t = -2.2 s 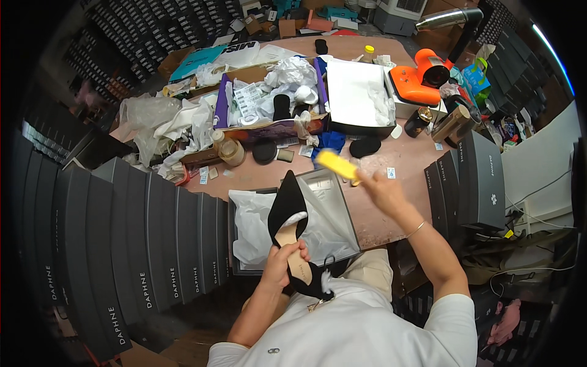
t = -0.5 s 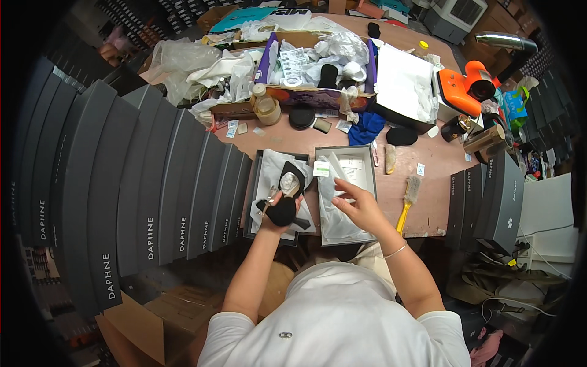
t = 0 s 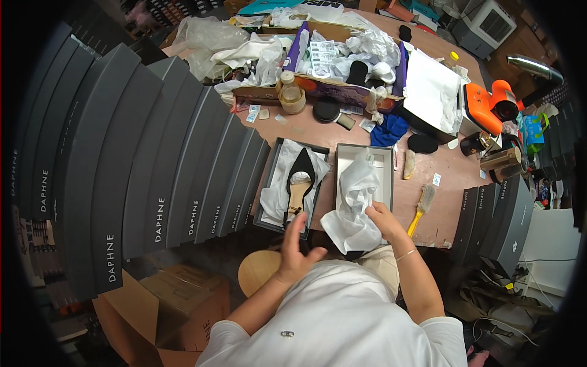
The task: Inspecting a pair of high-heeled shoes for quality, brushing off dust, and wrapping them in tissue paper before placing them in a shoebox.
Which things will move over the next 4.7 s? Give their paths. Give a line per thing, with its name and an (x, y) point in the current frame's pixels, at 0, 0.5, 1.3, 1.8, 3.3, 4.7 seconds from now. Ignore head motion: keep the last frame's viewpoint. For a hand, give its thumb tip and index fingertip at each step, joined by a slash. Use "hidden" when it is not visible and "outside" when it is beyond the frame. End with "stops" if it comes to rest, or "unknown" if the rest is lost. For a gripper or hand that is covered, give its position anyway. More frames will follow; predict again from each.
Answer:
black high-heeled shoe: hidden hidden (383, 222) (420, 206) (323, 202) (330, 221)
white tissue shoe bag: (355, 204) (341, 212) (333, 207) (357, 171) (374, 189) (374, 189)
crumpled white paper wad: hidden hidden hidden (416, 191) (365, 191) (365, 191)
left hand: (323, 246)/(298, 213) (319, 228)/(328, 218) (279, 177)/(313, 163) (358, 197)/(361, 178) (300, 188)/(328, 193) (309, 198)/(329, 200)
right hand: (360, 208)/(354, 207) (353, 209)/(355, 195) (376, 230)/(375, 201) (424, 238)/(441, 222) (369, 204)/(377, 190) (308, 223)/(322, 214)

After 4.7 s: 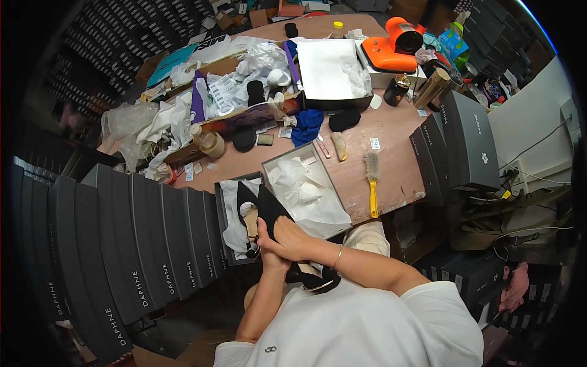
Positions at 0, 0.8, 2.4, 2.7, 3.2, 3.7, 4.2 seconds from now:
black high-heeled shoe: (284, 234) (291, 241) (291, 228) (286, 227) (286, 228) (300, 227) (296, 220)
crumpled white paper wad: (308, 193) (308, 193) (306, 191) (310, 187) (300, 214) (293, 214) (292, 208)
white cardboard shoe insert: hidden hidden (294, 228) (288, 225) (280, 221) hidden hidden
left hand: (254, 223)/(276, 216) (262, 224)/(294, 220) (300, 244)/(300, 223) (296, 240)/(299, 224) (293, 225)/(303, 225) (309, 234)/(311, 228) (299, 213)/(318, 220)
right hand: (262, 245)/(276, 231) (317, 192)/(318, 184) (311, 199)/(308, 191) (315, 195)/(309, 180) (311, 223)/(303, 203) (306, 213)/(302, 196) (370, 191)/(378, 184)

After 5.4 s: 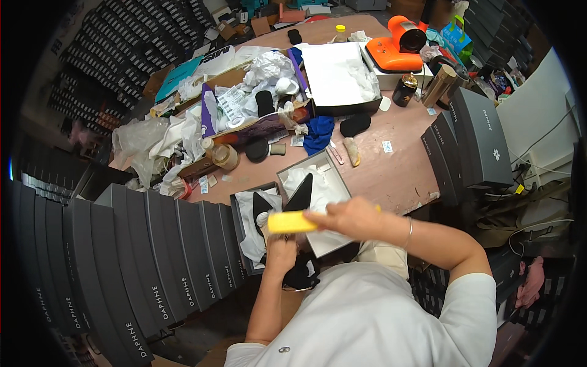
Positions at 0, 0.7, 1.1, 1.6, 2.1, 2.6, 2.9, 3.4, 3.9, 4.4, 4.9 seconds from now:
black high-heeled shoe: (261, 213) (261, 213) (261, 213) (261, 213) (261, 213) (268, 221) (254, 217) (247, 224) (280, 250) (297, 205) (312, 197)
black high-heeled shoe: (297, 220) (289, 219) (293, 209) (319, 217) (336, 196) (324, 203) (322, 203) (313, 193) (322, 230) (317, 196) (317, 196)
yellow-handled brush: (314, 220) (331, 215) (382, 164) (382, 164) (382, 164) (382, 164) (382, 164) (382, 164) (382, 164) (392, 156) (404, 158)
crumpled white paper wad: hidden (285, 200) (286, 197) (315, 206) (319, 201) (324, 196) (322, 196) hidden hidden hidden hidden
left hand: (290, 231)/(283, 215) (296, 208)/(312, 202) (295, 205)/(308, 199) (319, 216)/(332, 213) (261, 236)/(261, 224) (272, 240)/(282, 224) (270, 228)/(272, 214) (284, 233)/(284, 213) (294, 238)/(305, 230) (307, 235)/(306, 238) (320, 232)/(316, 230)
right hand: (331, 221)/(311, 212) (351, 224)/(344, 205) (347, 219)/(342, 186) (330, 217)/(330, 199) (383, 191)/(359, 187) (340, 241)/(330, 220) (341, 217)/(324, 214) (327, 217)/(319, 208) (320, 211)/(312, 218) (388, 163)/(392, 146) (403, 168)/(405, 151)

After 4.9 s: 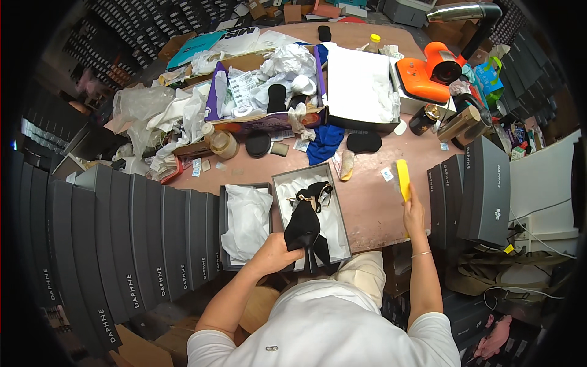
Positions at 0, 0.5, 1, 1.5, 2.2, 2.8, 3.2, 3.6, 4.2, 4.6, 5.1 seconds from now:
black high-heeled shoe: (304, 225) (308, 240) (271, 240) (265, 242) (290, 258) (325, 239) (344, 231) (310, 240) (294, 258) (296, 257) (307, 254)
yellow-handled brush: (405, 191) (312, 260) (284, 271) (380, 193) (408, 198) stops
white tissue shoe bag: (246, 220) (246, 220) (246, 220) (246, 220) (246, 220) (247, 226) (251, 177) (249, 204) (239, 231) (231, 246) (273, 227)
left hand: (303, 251)/(300, 247) (280, 273)/(282, 261) (279, 281)/(280, 267) (255, 238)/(278, 225) (292, 269)/(293, 264) (249, 211)/(249, 196) (252, 171)/(255, 170) (265, 222)/(258, 208) (252, 232)/(250, 222) (257, 227)/(254, 220) (265, 263)/(263, 261)
right hand: (402, 201)/(408, 184) (339, 259)/(324, 243) (310, 263)/(306, 243) (378, 206)/(382, 193) (282, 237)/(283, 210) (350, 279)/(330, 260) (373, 277)/(345, 257) (339, 263)/(312, 246) (326, 262)/(294, 255) (339, 260)/(303, 266) (309, 253)/(293, 233)

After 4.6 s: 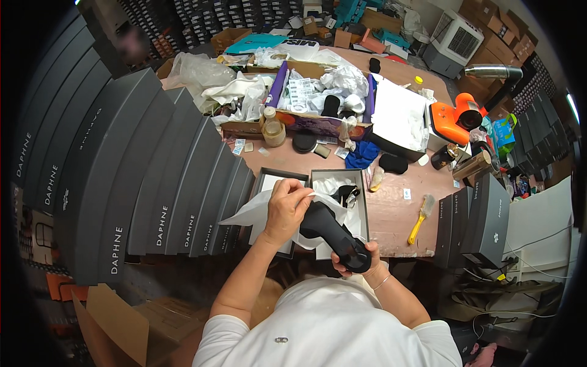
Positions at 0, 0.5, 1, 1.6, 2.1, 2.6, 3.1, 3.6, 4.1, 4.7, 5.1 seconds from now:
black high-heeled shoe: (345, 195) (345, 195) (345, 195) (345, 195) (345, 195) (346, 202) (331, 234) (408, 206) (443, 217) (404, 243) (395, 243)
white tissue shoe bag: (280, 211) (327, 200) (325, 195) (320, 218) (291, 211) (281, 202) stops
white tissue shoe bag: (328, 188) (328, 188) (328, 188) (328, 188) (328, 188) (328, 188) (328, 188) (342, 212) (374, 179) (359, 206) (345, 195)
left hand: (311, 197)/(311, 191) (315, 228)/(319, 223) (328, 249)/(330, 245) (327, 283)/(330, 280) (302, 277)/(306, 273) (313, 236)/(313, 226) (325, 239)/(332, 244) (328, 193)/(322, 185) (351, 185)/(356, 181) (321, 215)/(322, 205) (374, 201)/(381, 193)
right hand: (372, 244)/(337, 246) (350, 231)/(334, 215) (328, 228)/(335, 203) (326, 238)/(323, 221) (292, 224)/(284, 217) (332, 238)/(340, 215) (362, 249)/(350, 219) (386, 269)/(386, 240) (427, 285)/(395, 246) (402, 266)/(373, 239) (396, 277)/(364, 259)

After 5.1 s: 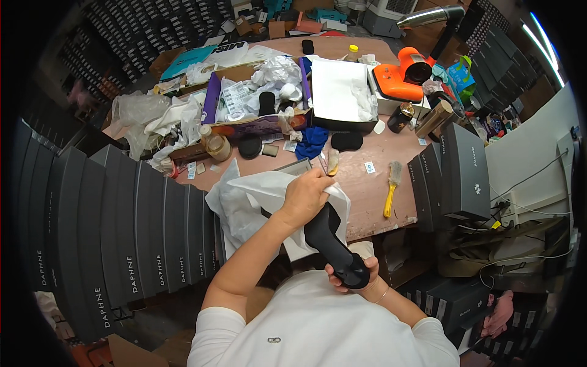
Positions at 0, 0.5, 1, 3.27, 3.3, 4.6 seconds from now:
black high-heeled shoe: (334, 244) (353, 241) hidden hidden hidden hidden
white tissue shoe bag: (235, 209) (235, 209) (235, 209) (296, 204) (286, 214) (293, 210)
white tissue shoe bag: (284, 197) (348, 191) (360, 204) (377, 189) (377, 189) (361, 195)
white tissue paper sheet: hidden hidden hidden (232, 166) (239, 168) (282, 196)
left hand: (324, 191)/(330, 181) (335, 228)/(348, 212) (356, 258)/(375, 247) (249, 176)/(242, 159) (255, 176)/(250, 159) (344, 185)/(363, 195)
right hand: (371, 262)/(332, 251) (355, 234)/(341, 221) (371, 223)/(362, 210) (311, 224)/(310, 218) (306, 230)/(307, 222) (377, 200)/(363, 190)

